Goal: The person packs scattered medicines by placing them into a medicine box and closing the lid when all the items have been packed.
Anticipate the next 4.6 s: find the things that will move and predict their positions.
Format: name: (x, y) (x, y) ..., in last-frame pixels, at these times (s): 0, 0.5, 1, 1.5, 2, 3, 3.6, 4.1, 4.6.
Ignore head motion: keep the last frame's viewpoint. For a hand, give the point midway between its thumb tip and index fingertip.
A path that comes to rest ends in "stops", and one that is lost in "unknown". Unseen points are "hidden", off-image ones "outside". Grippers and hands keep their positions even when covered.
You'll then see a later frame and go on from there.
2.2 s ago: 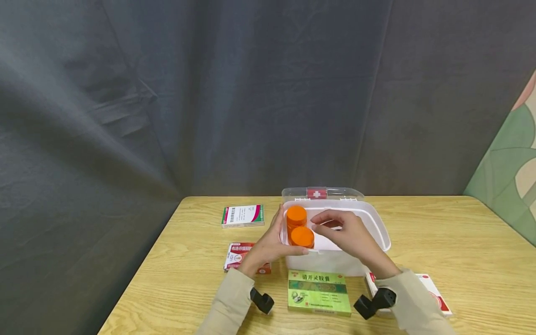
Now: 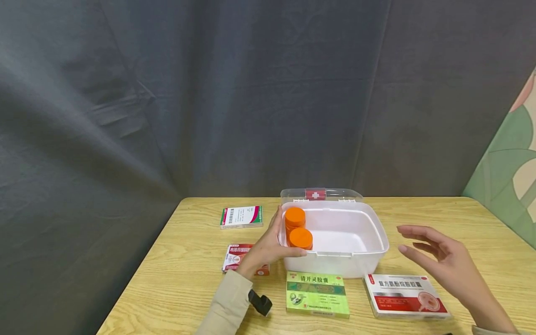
red and white medicine carton: (405, 295) (405, 295) (405, 295) (405, 295) (405, 295) (413, 294) (418, 295) (423, 293) (426, 293)
right hand: (408, 239) (420, 248) (425, 261) (430, 274) (432, 285) (432, 297) (435, 294) (441, 293) (442, 290)

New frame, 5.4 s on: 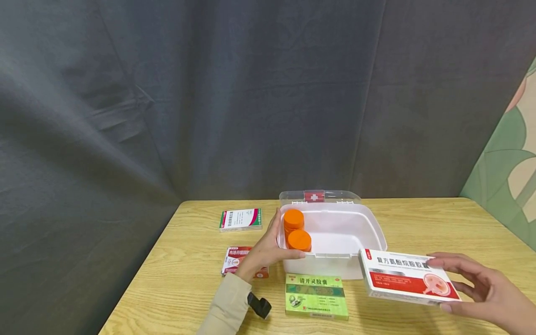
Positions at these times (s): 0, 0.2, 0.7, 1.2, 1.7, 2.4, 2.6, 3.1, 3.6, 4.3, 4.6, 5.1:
red and white medicine carton: (410, 276) (408, 272) (401, 258) (387, 244) (375, 230) (358, 223) (358, 223) (351, 226) (346, 229) (342, 232) (339, 234) (335, 237)
right hand: (443, 282) (441, 276) (433, 265) (418, 252) (405, 238) (387, 229) (386, 229) (378, 229) (372, 230) (363, 233) (360, 236) (355, 239)

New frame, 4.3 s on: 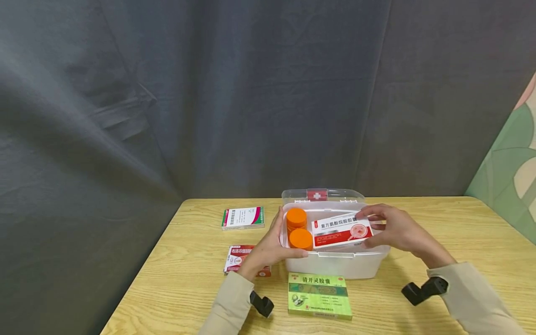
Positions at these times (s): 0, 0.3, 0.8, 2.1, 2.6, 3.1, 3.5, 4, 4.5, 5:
red and white medicine carton: (342, 231) (339, 232) (335, 236) (332, 241) stops
right hand: (364, 231) (360, 234) (356, 237) (350, 240) (346, 242) (345, 240) (342, 222) (347, 208) (356, 213) (366, 227)

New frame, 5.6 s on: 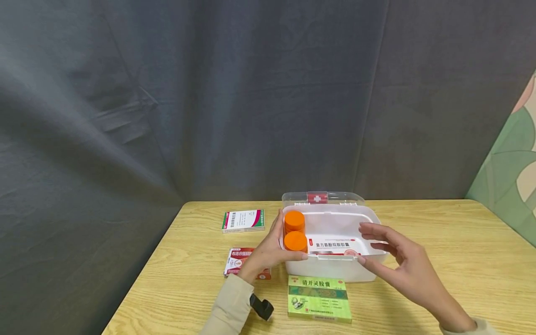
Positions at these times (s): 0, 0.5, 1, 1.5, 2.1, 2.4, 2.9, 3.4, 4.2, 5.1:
right hand: (366, 244) (364, 257) (366, 269) (363, 281) (356, 292) (353, 295) (350, 297) (348, 298) (338, 306) (335, 310)

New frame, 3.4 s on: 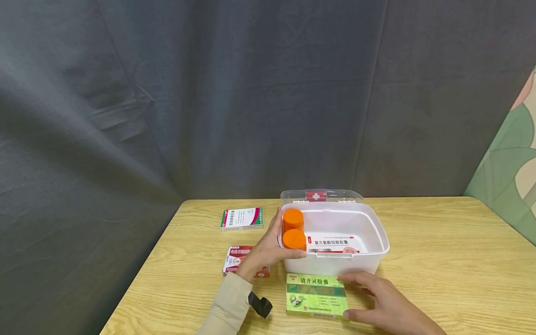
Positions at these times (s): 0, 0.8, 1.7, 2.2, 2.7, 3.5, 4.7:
green medicine carton: (317, 295) (311, 300) (310, 302) (310, 306) (311, 308) (313, 308) (318, 302)
right hand: (347, 296) (337, 304) (333, 308) (336, 308) (337, 309) (342, 309) (351, 305)

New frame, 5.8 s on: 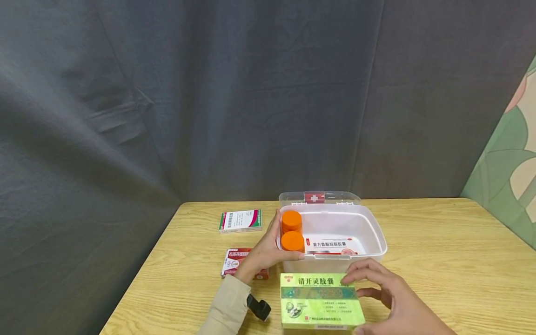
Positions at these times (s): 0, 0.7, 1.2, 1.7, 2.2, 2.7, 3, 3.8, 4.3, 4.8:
green medicine carton: (321, 301) (345, 270) (349, 260) (351, 248) (351, 241) (347, 232) (344, 230) (337, 233) (331, 235) (330, 238)
right hand: (356, 302) (381, 276) (386, 266) (386, 256) (386, 247) (379, 237) (376, 234) (366, 234) (357, 235) (353, 233)

